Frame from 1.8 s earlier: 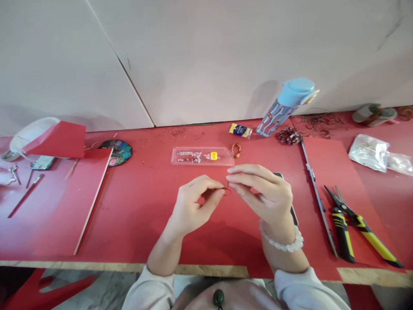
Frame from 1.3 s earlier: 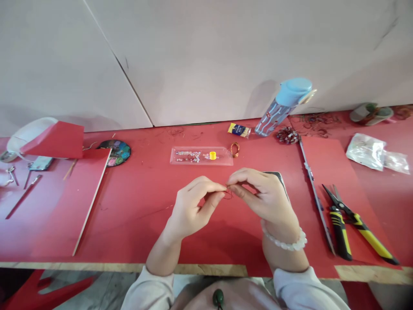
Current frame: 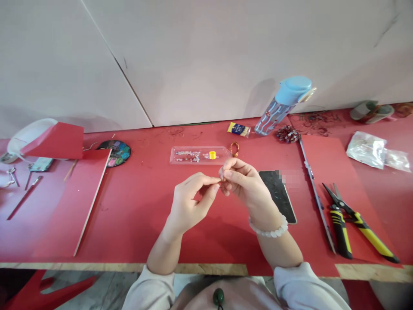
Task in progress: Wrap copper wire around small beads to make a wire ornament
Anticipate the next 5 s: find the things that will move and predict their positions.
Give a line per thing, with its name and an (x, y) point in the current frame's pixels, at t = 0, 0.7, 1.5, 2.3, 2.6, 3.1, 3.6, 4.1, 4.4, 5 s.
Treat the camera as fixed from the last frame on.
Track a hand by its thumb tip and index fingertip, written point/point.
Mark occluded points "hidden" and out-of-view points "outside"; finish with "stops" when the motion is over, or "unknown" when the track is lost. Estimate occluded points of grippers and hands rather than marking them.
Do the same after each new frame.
thin red wire with small beads: (221, 181) (221, 182) (219, 181) (218, 182) (218, 182) (216, 180) (225, 191) (224, 193) (224, 192) (229, 197)
left hand: (216, 184)/(221, 187) (216, 184)/(220, 186) (214, 183)/(219, 183) (212, 181)/(217, 184) (210, 180)/(217, 182) (210, 180)/(215, 180) (219, 189)/(224, 187) (216, 190)/(222, 192) (217, 189)/(223, 191) (222, 192)/(229, 194)
right hand: (223, 171)/(225, 174) (226, 181)/(217, 174) (223, 185)/(218, 189) (225, 181)/(220, 180) (215, 190)/(226, 196) (218, 188)/(222, 205) (227, 198)/(232, 220) (243, 199)/(248, 222) (232, 207)/(234, 230) (235, 213)/(239, 238)

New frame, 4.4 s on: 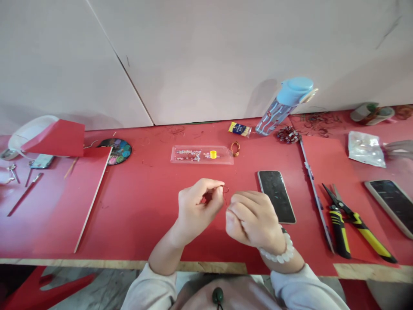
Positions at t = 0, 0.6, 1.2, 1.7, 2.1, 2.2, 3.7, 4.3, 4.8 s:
thin red wire with small beads: (225, 190) (230, 195) (243, 203) (229, 193) (223, 184) (223, 184) (221, 179) stops
left hand: (218, 188)/(224, 190) (223, 191)/(230, 192) (235, 201)/(242, 207) (221, 191)/(227, 194) (214, 185)/(220, 187) (215, 185)/(221, 187) (213, 183)/(220, 181) stops
right hand: (233, 205)/(235, 228) (236, 211)/(240, 236) (257, 177)/(273, 202) (239, 176)/(260, 192) (235, 173)/(230, 172) (231, 174)/(227, 174) (224, 176)/(216, 172) (223, 183)/(212, 178) (222, 187)/(213, 191)

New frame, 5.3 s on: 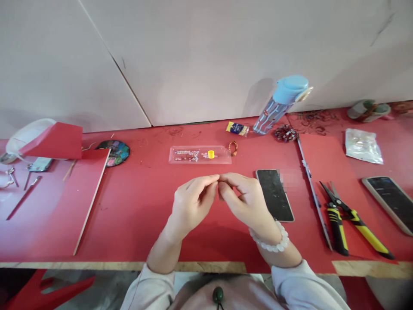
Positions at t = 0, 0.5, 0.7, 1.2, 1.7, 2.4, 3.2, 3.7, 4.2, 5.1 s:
right hand: (221, 184)/(219, 198) (222, 184)/(225, 198) (222, 185)/(226, 196) (225, 195)/(221, 205) (218, 194)/(214, 195) (220, 195)/(211, 199) (225, 184)/(214, 185) (225, 182)/(219, 186) (225, 183)/(218, 188) (219, 188)/(215, 190)

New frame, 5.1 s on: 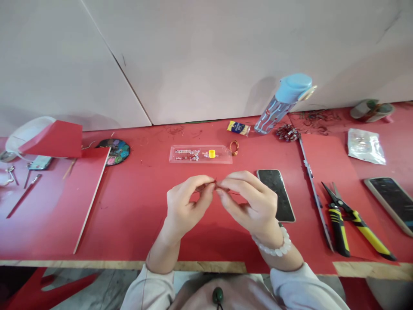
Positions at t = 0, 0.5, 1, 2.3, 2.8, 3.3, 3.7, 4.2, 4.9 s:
thin red wire with small beads: (216, 183) (220, 190) (217, 192) (219, 191) (215, 189) (216, 184) (215, 186) (214, 187) (220, 189)
left hand: (210, 184)/(214, 184) (217, 192)/(221, 196) (212, 190)/(216, 198) (218, 190)/(215, 199) (211, 187)/(213, 194) (212, 184)/(214, 190) (211, 187)/(214, 185) (211, 190)/(214, 185) (213, 187)/(217, 189)
right hand: (220, 188)/(216, 191) (222, 190)/(222, 180) (221, 193)/(217, 192) (221, 193)/(227, 204) (218, 192)/(221, 206) (216, 190)/(221, 200) (219, 192)/(216, 197) (221, 191)/(211, 192) (229, 181)/(229, 180)

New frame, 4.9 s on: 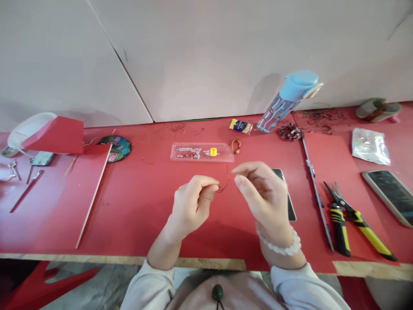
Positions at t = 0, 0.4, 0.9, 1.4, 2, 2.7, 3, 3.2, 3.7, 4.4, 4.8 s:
thin red wire with small beads: (221, 187) (219, 188) (222, 187) (224, 185) (221, 182) (219, 181) (217, 181) (217, 181) (220, 184) (218, 183) (216, 180)
right hand: (231, 179)/(231, 178) (224, 188)/(217, 190) (227, 178)/(220, 183) (229, 175)/(227, 181) (224, 176)/(221, 178) (223, 185)/(218, 177) (219, 187)/(216, 191) (219, 196)/(213, 203) (231, 183)/(227, 183) (224, 182)/(218, 185) (218, 179)/(215, 184)

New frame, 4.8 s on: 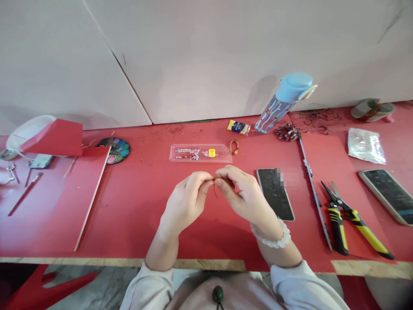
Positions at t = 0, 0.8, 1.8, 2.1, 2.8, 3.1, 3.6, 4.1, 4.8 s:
thin red wire with small beads: (214, 181) (206, 171) (212, 179) (211, 179) (215, 182) (235, 192) (231, 191) (229, 198) (231, 199)
left hand: (209, 181)/(212, 182) (201, 173)/(207, 170) (207, 178)/(209, 176) (207, 182)/(208, 176) (211, 182)/(213, 179) (224, 192)/(233, 193) (220, 189)/(227, 195) (221, 194)/(226, 197) (224, 195)/(226, 202)
right hand: (216, 180)/(214, 185) (211, 178)/(207, 173) (221, 188)/(218, 194) (217, 190)/(213, 195) (222, 193)/(221, 203) (237, 185)/(246, 195) (236, 187)/(243, 196) (241, 196)/(236, 196) (230, 198)/(232, 203)

